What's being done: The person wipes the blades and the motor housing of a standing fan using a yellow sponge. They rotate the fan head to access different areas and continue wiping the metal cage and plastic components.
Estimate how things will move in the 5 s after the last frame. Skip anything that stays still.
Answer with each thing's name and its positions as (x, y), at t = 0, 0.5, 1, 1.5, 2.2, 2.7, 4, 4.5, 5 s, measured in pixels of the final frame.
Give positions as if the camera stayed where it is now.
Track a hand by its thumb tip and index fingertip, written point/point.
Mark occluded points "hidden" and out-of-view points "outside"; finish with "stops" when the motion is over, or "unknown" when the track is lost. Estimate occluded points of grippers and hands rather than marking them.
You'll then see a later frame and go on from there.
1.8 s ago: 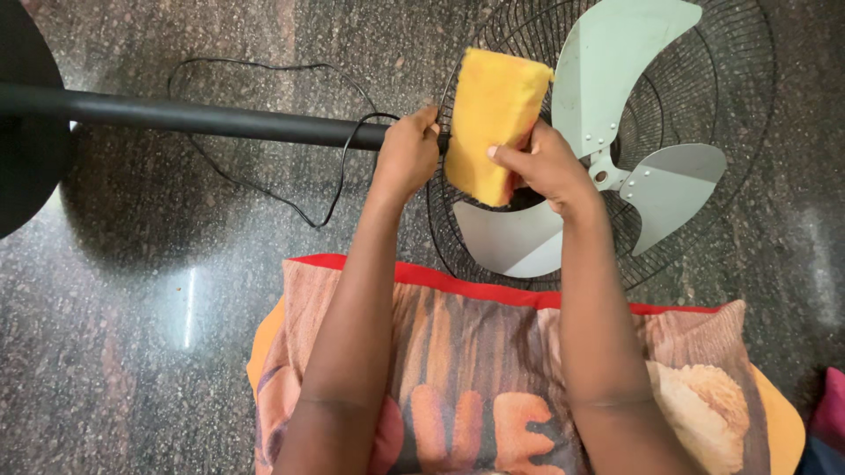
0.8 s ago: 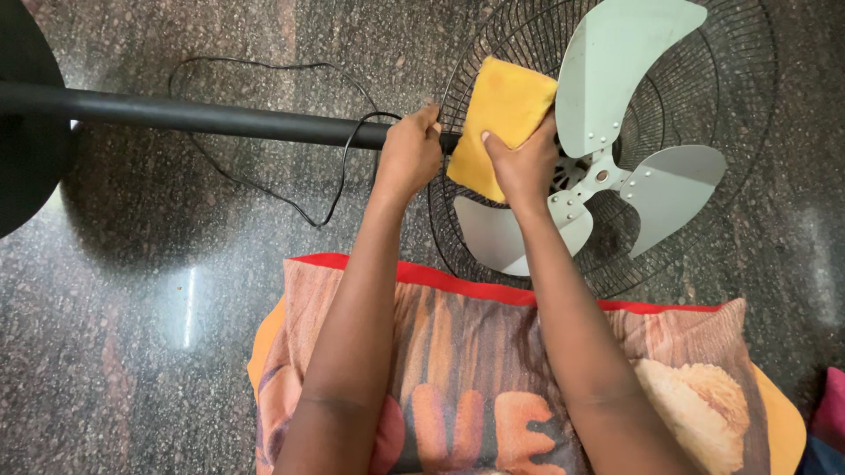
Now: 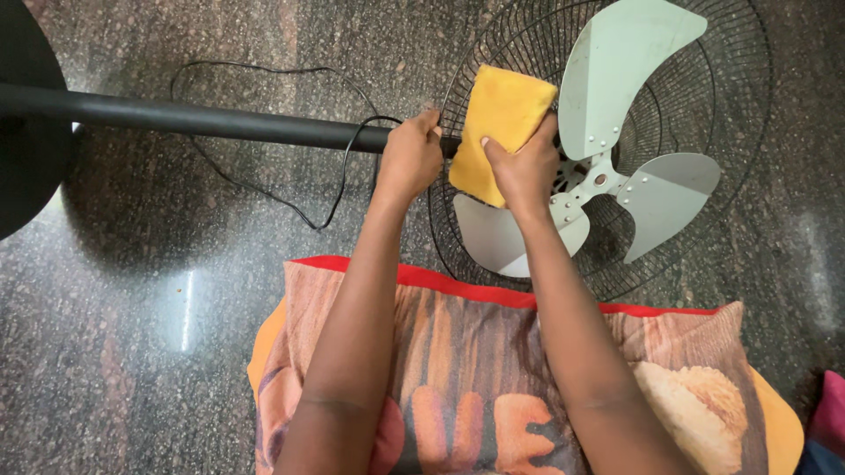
yellow sponge: (499, 129) (500, 121) (488, 121) (493, 147) (658, 146) (609, 159) (675, 172) (667, 168) (573, 173)
black standing fan: (449, 146) (447, 146) (445, 147) (451, 149) (472, 154) (462, 155) (479, 156) (474, 147) (474, 158)
left hand: (436, 127)/(438, 122) (435, 126)/(439, 119) (434, 127)/(439, 121) (435, 128)/(437, 114) (496, 149)/(482, 112) (483, 147)/(478, 106) (431, 104)/(430, 86) (389, 122)/(398, 134) (366, 122)/(367, 133)
right hand: (482, 137)/(534, 109) (482, 134)/(539, 97) (476, 138)/(534, 99) (483, 159)/(528, 117) (638, 168)/(696, 103) (602, 191)/(659, 116) (661, 183)/(717, 138) (656, 181)/(697, 141) (584, 177)/(574, 148)

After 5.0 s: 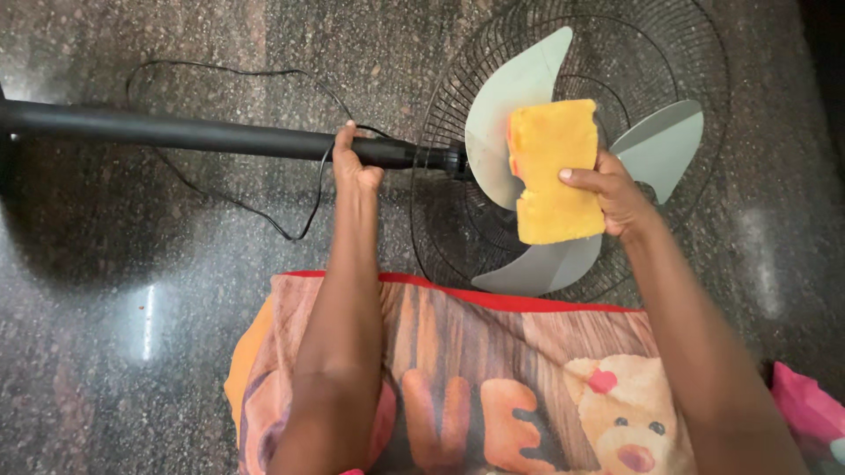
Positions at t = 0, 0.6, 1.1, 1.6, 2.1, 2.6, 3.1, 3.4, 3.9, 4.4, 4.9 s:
yellow sponge: (554, 172) (607, 170) (673, 200) (690, 254) (725, 274) (714, 299) (723, 355) outside (749, 254) (685, 246) (624, 281)
black standing fan: (456, 160) (480, 146) (500, 122) (515, 134) (518, 136) (511, 142) (506, 148) (504, 166) (506, 186) (481, 176) (479, 176)
left hand: (349, 121)/(350, 132) (349, 118)/(346, 123) (342, 108)/(338, 114) (351, 119)/(347, 120) (352, 120)/(351, 122) (348, 121)/(349, 124) (345, 114)/(354, 121) (356, 130)/(358, 135) (357, 142)/(356, 149) (328, 134)/(331, 142) (335, 139)/(338, 142)
right hand: (565, 175)/(554, 149) (619, 189)/(603, 140) (685, 225)/(676, 168) (724, 265)/(691, 215) (775, 298)/(748, 232) (765, 331)/(724, 229) (792, 385)/(721, 341) outside/(834, 404) (768, 306)/(775, 241) (712, 289)/(677, 222) (657, 317)/(630, 254)

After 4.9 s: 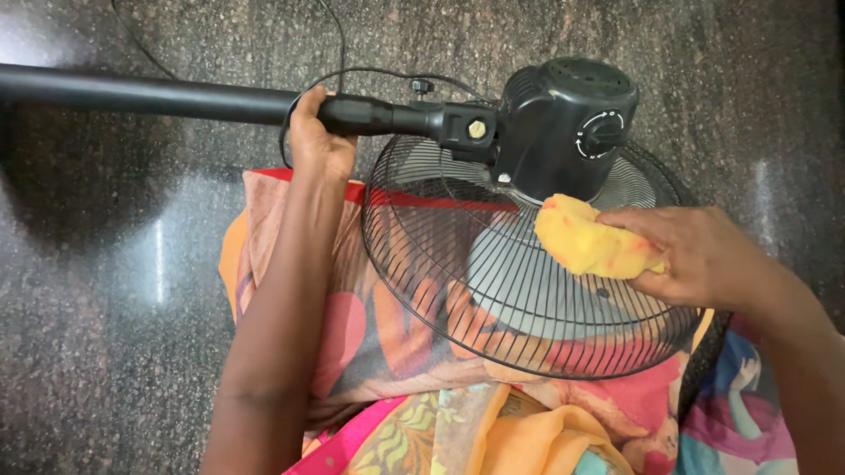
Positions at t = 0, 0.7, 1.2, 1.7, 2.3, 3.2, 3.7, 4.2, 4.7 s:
yellow sponge: (597, 243) (600, 260) (661, 276) (631, 216) (514, 213) (558, 237) (658, 232) (660, 188) (642, 182)
black standing fan: (467, 129) (475, 137) (478, 143) (475, 144) (469, 141) (468, 143) (483, 137) (479, 140) (478, 132)
left hand: (317, 90)/(320, 92) (564, 86)/(544, 70) (557, 63)/(545, 56) (554, 58)/(538, 81) (548, 54)/(544, 72) (550, 87)/(532, 53) (549, 140)/(534, 69) (555, 156)/(523, 58) (555, 155)/(526, 56)
right hand: (623, 277)/(605, 216) (638, 295)/(608, 236) (695, 289)/(651, 230) (684, 240)/(622, 190) (563, 233)/(520, 186) (599, 253)/(561, 206) (717, 235)/(652, 208) (704, 195)/(674, 174) (699, 188)/(650, 178)

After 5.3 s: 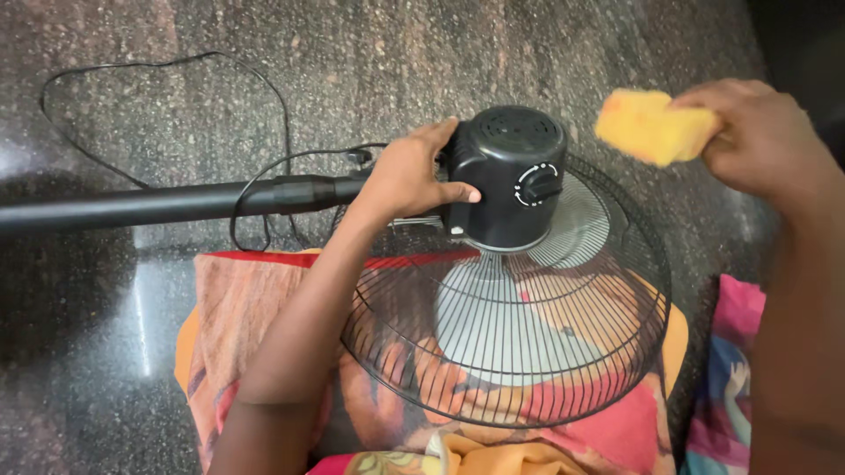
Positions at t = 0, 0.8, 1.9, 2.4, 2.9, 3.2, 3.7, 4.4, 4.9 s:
yellow sponge: (656, 128) (527, 136) (511, 116) (519, 87) (497, 174) (480, 178) (469, 245) (524, 256) (517, 257)
black standing fan: (412, 193) (399, 192) (402, 187) stops
left hand: (472, 202)/(447, 119) (463, 204)/(433, 104) (422, 202)/(420, 176) (415, 199)/(418, 175) (422, 194)/(422, 171) (423, 186)/(416, 167) unknown
right hand: (697, 142)/(665, 114) (574, 112)/(521, 95) (549, 101)/(511, 93) (562, 93)/(521, 69) (496, 199)/(459, 154) (511, 238)/(480, 185) (513, 280)/(485, 236) (568, 295)/(545, 237) (538, 310)/(532, 224)

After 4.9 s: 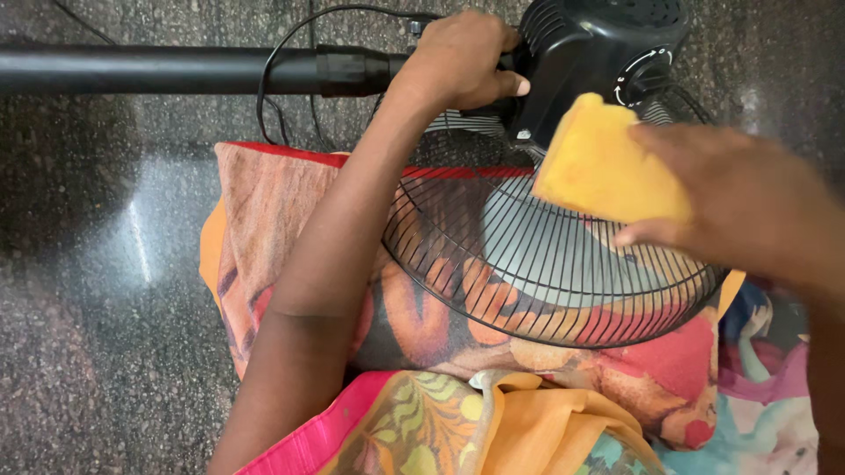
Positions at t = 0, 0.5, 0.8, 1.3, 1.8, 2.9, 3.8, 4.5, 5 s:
yellow sponge: (611, 169) (627, 180) (593, 186) (604, 194) (607, 183) (636, 184) (676, 164) (653, 145) (668, 131)
left hand: (523, 87)/(509, 44) (524, 87)/(504, 53) (524, 93)/(504, 59) (524, 95)/(505, 61) (521, 109)/(501, 64) (565, 196)/(554, 179) (580, 229)/(578, 191) (571, 123)/(594, 11) (573, 119)/(595, 12)
right hand: (629, 230)/(638, 129) (679, 222)/(645, 142) (658, 214)/(623, 155) (658, 213)/(618, 155) (664, 182)/(627, 151) (695, 170)/(646, 143) (736, 148)/(673, 139) (712, 123)/(661, 115) (702, 97)/(664, 101)

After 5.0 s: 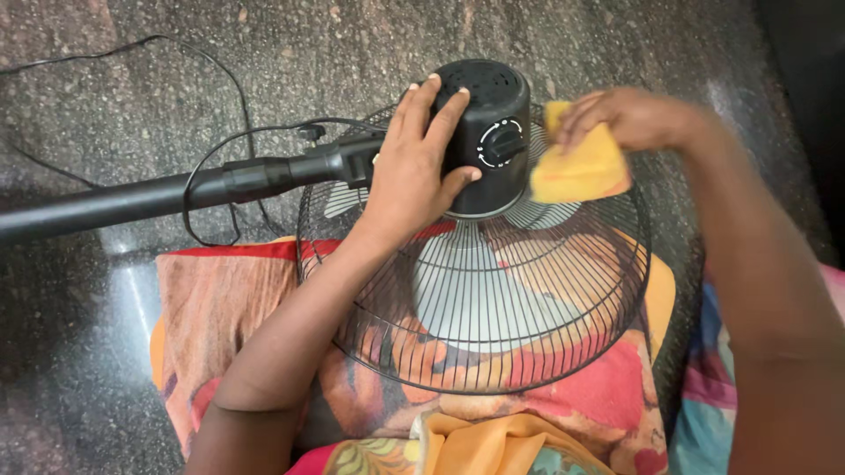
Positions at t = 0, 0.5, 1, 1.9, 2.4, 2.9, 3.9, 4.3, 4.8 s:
yellow sponge: (580, 164) (620, 101) (597, 91) (555, 65) (505, 23) (500, 41) (588, 80) (358, 202) (337, 222)
black standing fan: (370, 158) (367, 161) (366, 163) (366, 163) (386, 154) (415, 135) (398, 139) (396, 123) (397, 125)
left hand: (473, 177)/(461, 91) (473, 177)/(461, 92) (473, 177)/(463, 92) (477, 179)/(461, 91) (486, 156)/(469, 81) (512, 115)/(512, 62) (393, 82)/(404, 45) (339, 82)/(331, 78) (334, 83)/(335, 77)
right hand: (601, 130)/(569, 138) (658, 93)/(618, 84) (591, 107)/(588, 80) (545, 84)/(549, 65) (535, 39)/(537, 36) (537, 47)/(538, 39) (494, 146)/(479, 114) (396, 206)/(370, 173) (377, 232)/(359, 206)

